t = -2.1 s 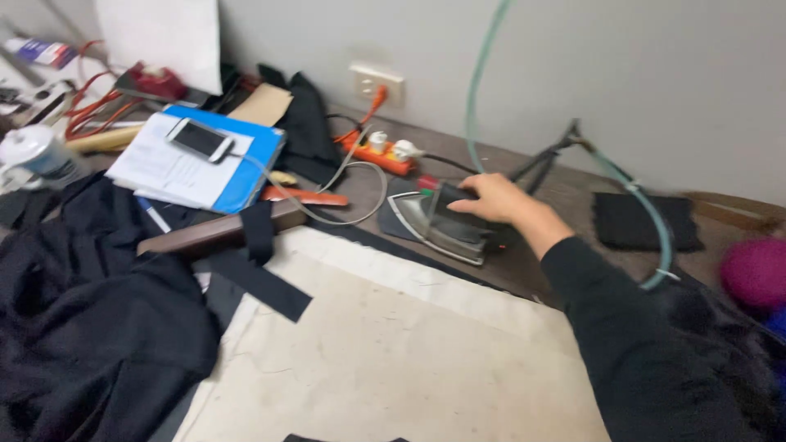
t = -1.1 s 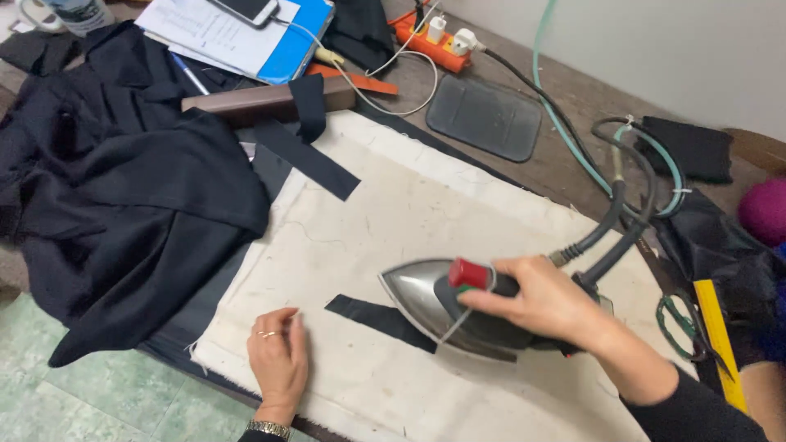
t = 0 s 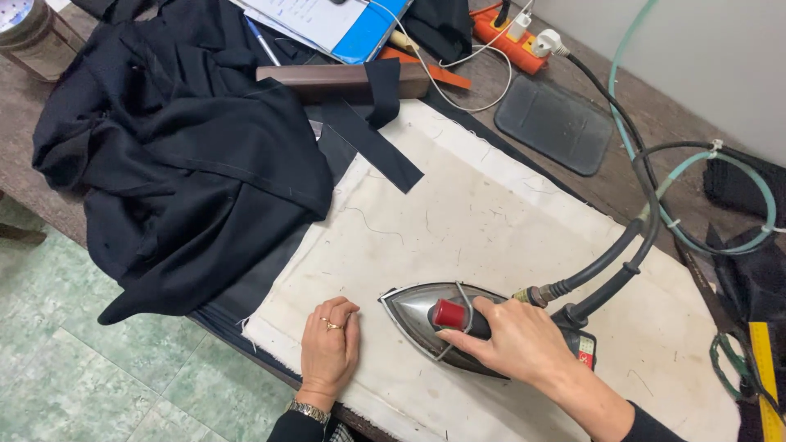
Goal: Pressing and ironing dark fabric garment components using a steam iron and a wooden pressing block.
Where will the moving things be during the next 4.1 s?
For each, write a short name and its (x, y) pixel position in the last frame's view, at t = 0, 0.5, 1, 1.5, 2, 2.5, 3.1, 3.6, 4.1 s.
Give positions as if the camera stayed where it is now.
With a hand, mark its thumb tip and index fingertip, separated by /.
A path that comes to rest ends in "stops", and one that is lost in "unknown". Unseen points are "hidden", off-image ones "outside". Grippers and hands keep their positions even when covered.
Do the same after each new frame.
steam iron: (467, 328) (455, 319) (457, 327) (493, 352) (554, 368) (535, 343) (444, 314) stops
large dark garment: (184, 160) (184, 160) (184, 160) (184, 160) (184, 160) (184, 160) (184, 160) (184, 160) (185, 142)
left hand: (354, 315)/(356, 311) (344, 316)/(346, 312) (328, 310)/(330, 312) (325, 311)/(326, 314) (301, 309)/(311, 308) (229, 256)/(242, 258) (358, 244)/(367, 244) (245, 233)/(243, 210) (249, 243)/(253, 223)
right hand: (442, 335)/(479, 326) (425, 329)/(473, 318) (424, 328)/(473, 326) (464, 347)/(507, 342) (551, 383)/(567, 360) (550, 363)/(559, 329) (448, 335)/(471, 323) (450, 336)/(469, 324) (449, 334)/(460, 319)

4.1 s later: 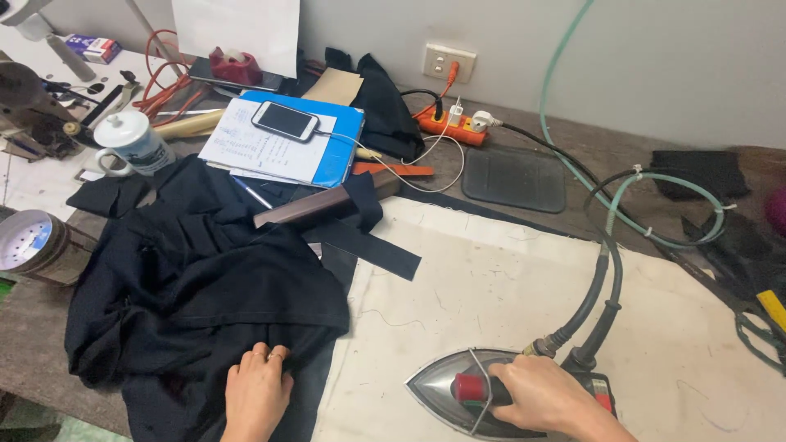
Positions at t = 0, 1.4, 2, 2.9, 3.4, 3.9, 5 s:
steam iron: (491, 393) (495, 388) (498, 386) (501, 382) (489, 377) (484, 378) (486, 384)
long dark fabric strip: (372, 249) (372, 249) (372, 249) (379, 253) (280, 264) outside (61, 326)
large dark garment: (206, 301) (200, 285) (200, 285) (200, 285) (200, 285) (200, 285) (201, 305)
left hand: (285, 377)/(284, 356) (359, 339)/(354, 330) (349, 272)/(350, 263) (367, 254)/(369, 230) (303, 248)/(292, 252) outside (257, 303)/(252, 315)

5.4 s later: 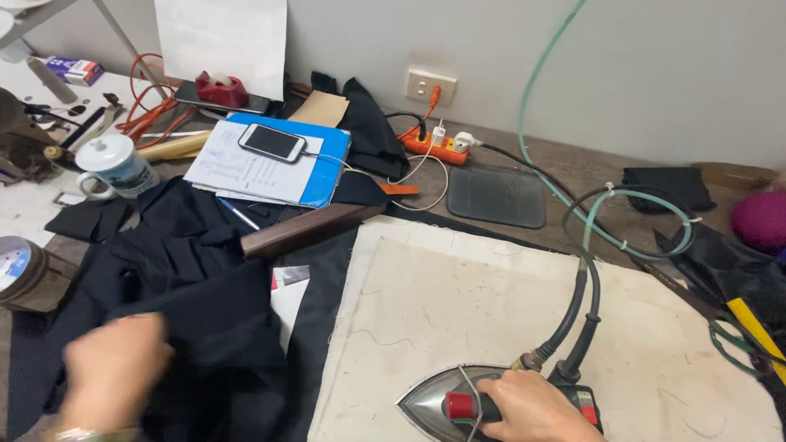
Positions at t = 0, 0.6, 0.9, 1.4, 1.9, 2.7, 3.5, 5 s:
steam iron: (481, 405) (484, 396) (481, 396) (451, 380) hidden hidden hidden hidden
wooden pressing block: (309, 228) (309, 228) (309, 228) (309, 228) (309, 228) (309, 228) (309, 228) (302, 195)
large dark garment: (166, 325) (182, 294) stops
white paper pattern piece: (287, 301) (294, 298) (289, 295) (210, 257) (136, 201) (160, 190) (178, 183) hidden
left hand: (155, 354)/(151, 351) (296, 308)/(266, 292) (276, 288)/(269, 296) (201, 265)/(196, 266) (159, 228)/(166, 227) (180, 220)/(190, 220) (195, 215)/(198, 216) (295, 217)/(296, 187)
right hand: (486, 427)/(494, 415) (483, 422)/(486, 406) (481, 415)/(491, 401) (377, 280)/(386, 272) (300, 206)/(297, 191) (305, 202)/(298, 191) (302, 184)/(288, 170) (323, 206)/(318, 190)

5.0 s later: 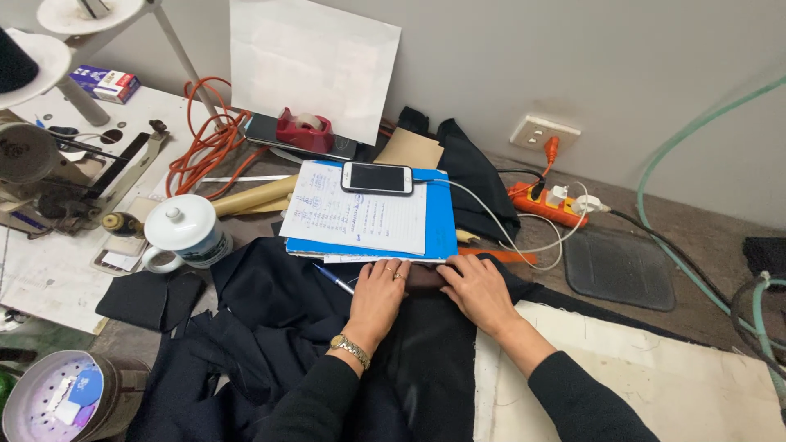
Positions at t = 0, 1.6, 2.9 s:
wooden pressing block: (424, 277) (631, 378) (485, 289)
left hand: (404, 297)/(408, 261) outside (453, 295)/(456, 260)
right hand: (445, 289)/(440, 271) outside outside

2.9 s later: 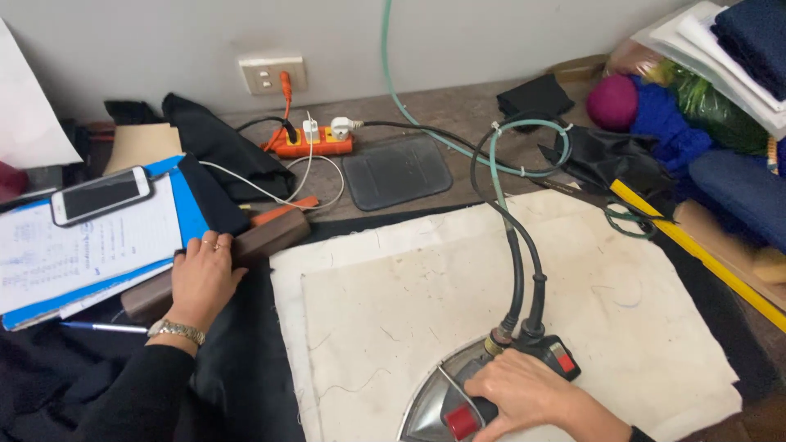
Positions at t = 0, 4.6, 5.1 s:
wooden pressing block: (219, 263) (345, 421) (320, 434)
green-handled scissors: (617, 211) (209, 322) (78, 359)
yellow ruler: (700, 254) (285, 279) (164, 311)
left hand: (244, 273)/(226, 240) (353, 409)/(350, 396) unknown
right hand: outside/(494, 400) (267, 315)/(240, 291) (119, 352)/(107, 332)

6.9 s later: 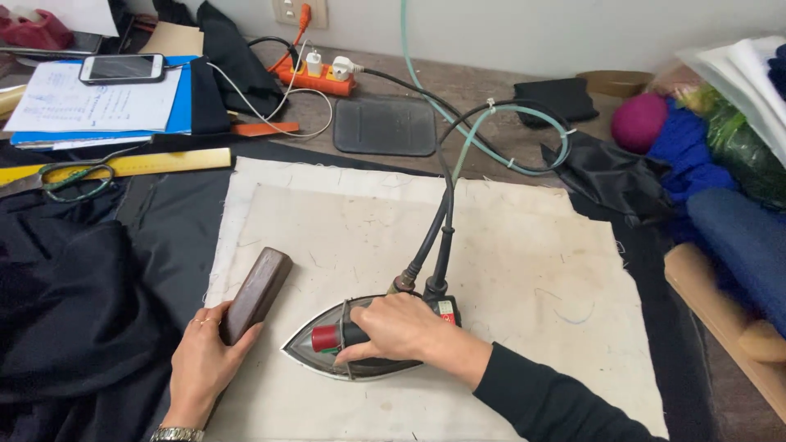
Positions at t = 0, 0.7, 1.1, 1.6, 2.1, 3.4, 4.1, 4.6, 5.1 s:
steam iron: (364, 336) (441, 330) (368, 337) (474, 326) (536, 289) stops
wooden pressing block: (248, 307) (249, 309) (246, 315) (243, 319) (358, 331) (364, 345) (363, 323) (363, 317) (366, 333)
left hand: (259, 328)/(231, 305) (259, 327)/(229, 309) (243, 317)/(229, 308) (246, 356)/(211, 332) (362, 351)/(362, 312) (355, 363)/(374, 322) (369, 331)/(376, 301) (374, 334)/(377, 295) (373, 349)/(381, 310)
right hand: (337, 366)/(378, 331) (429, 356)/(461, 323) (344, 366)/(383, 329) (458, 345)/(486, 318) (521, 271)/(549, 279) (519, 268)/(534, 275) stops

